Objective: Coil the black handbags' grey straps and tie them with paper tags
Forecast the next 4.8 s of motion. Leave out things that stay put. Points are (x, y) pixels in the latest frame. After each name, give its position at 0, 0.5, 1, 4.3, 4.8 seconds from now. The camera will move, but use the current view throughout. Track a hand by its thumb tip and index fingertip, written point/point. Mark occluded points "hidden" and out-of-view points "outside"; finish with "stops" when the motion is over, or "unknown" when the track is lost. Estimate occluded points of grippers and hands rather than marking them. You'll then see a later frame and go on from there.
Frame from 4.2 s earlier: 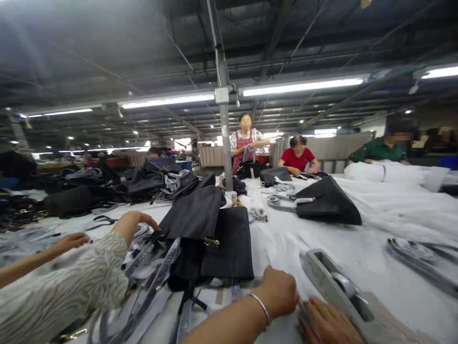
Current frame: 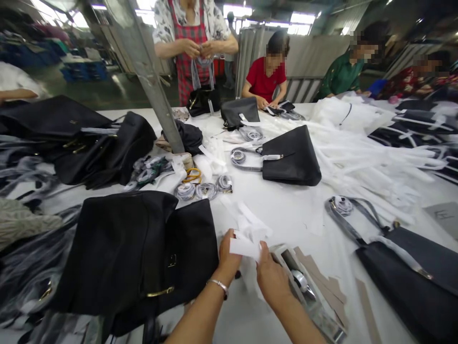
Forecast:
black handbag with grey wrapped handles: (185, 253) (185, 253) (185, 253) (184, 262) (183, 264)
white paper strip: (245, 247) (251, 249) (253, 252) hidden hidden
right hand: (263, 261)/(263, 242) (265, 289)/(265, 262) (262, 211)/(261, 201) (245, 318)/(247, 286) (245, 311)/(239, 288)

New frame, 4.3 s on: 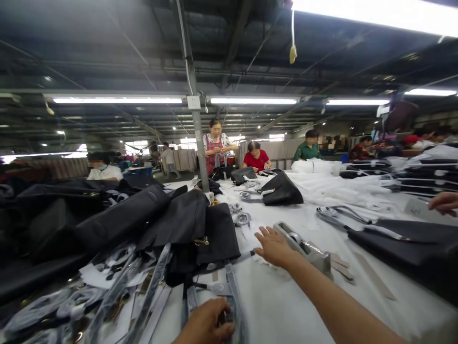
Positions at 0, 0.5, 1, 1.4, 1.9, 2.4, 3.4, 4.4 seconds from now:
right hand: (257, 251)/(256, 237) (260, 267)/(254, 257) (267, 261)/(258, 253) (255, 275)/(250, 266) (220, 252)/(217, 252) (227, 247)/(227, 247) (208, 282)/(213, 283) outside

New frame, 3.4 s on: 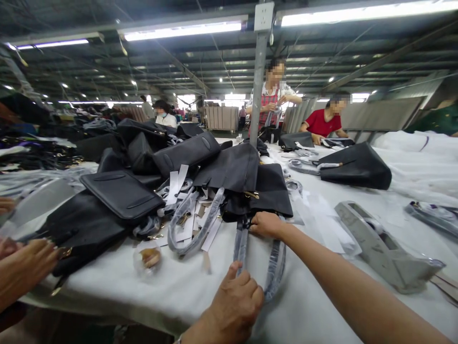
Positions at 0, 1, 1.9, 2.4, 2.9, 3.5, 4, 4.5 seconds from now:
left hand: (255, 298)/(257, 304) (248, 262)/(251, 266) (229, 221)/(242, 217) unknown
right hand: (252, 230)/(256, 233) (267, 311)/(266, 307) (288, 289)/(300, 305) (284, 288)/(290, 300) (302, 299)/(314, 287) (302, 317)/(301, 312) (313, 309)/(310, 311) (307, 298)/(301, 300)

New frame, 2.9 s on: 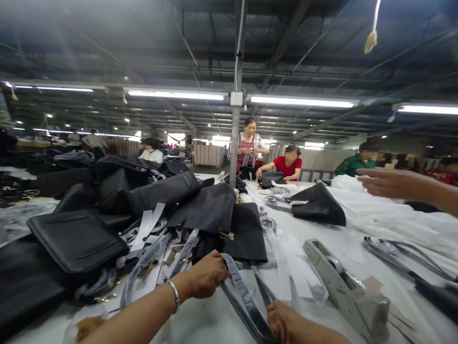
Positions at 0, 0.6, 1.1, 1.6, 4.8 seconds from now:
left hand: (216, 280)/(217, 282) (228, 309)/(237, 286) outside outside outside

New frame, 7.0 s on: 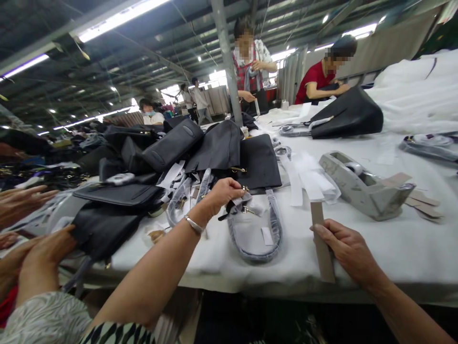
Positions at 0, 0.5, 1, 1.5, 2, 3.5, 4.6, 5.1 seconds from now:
coiled grey strap with gold clasps: (238, 199) (258, 224) (244, 201) (260, 232) (254, 233) (261, 221) hidden hidden
brown paper strip: (322, 241) (321, 239) (258, 240) (318, 233) (323, 276) (272, 265) hidden hidden
left hand: (244, 191)/(239, 188) (266, 223)/(262, 219) (249, 191)/(243, 195) (269, 243)/(270, 238) (265, 248)/(266, 233) (265, 237)/(266, 225) (260, 246)/(260, 240) unknown
right hand: (314, 227)/(317, 237) (315, 226)/(314, 235) (259, 238)/(267, 246) (306, 214)/(305, 226) (304, 251)/(305, 261) (254, 232)/(253, 225) (255, 224)/(247, 221) unknown

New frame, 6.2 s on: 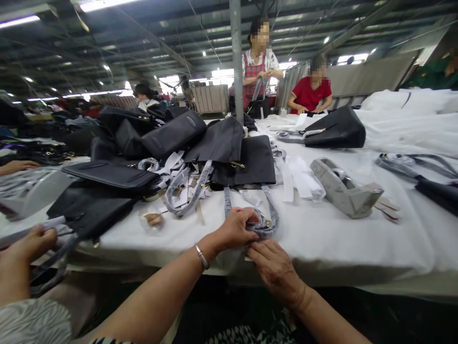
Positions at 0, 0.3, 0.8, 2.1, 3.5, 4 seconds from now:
coiled grey strap with gold clasps: (258, 222) (256, 222) (252, 221) (256, 223) (245, 228) (250, 227)
brown paper strip: (250, 252) (255, 248) (252, 252) (255, 253) (251, 225) (250, 221)
left hand: (255, 236)/(257, 225) (258, 232)/(257, 229) (252, 235)/(260, 231) (256, 229)/(261, 229) (245, 224)/(245, 214) (252, 239)/(256, 237)
right hand: (257, 257)/(244, 252) (262, 250)/(250, 248) (262, 257)/(247, 251) (263, 260)/(255, 257) (258, 232)/(258, 234) (261, 224)/(254, 212)

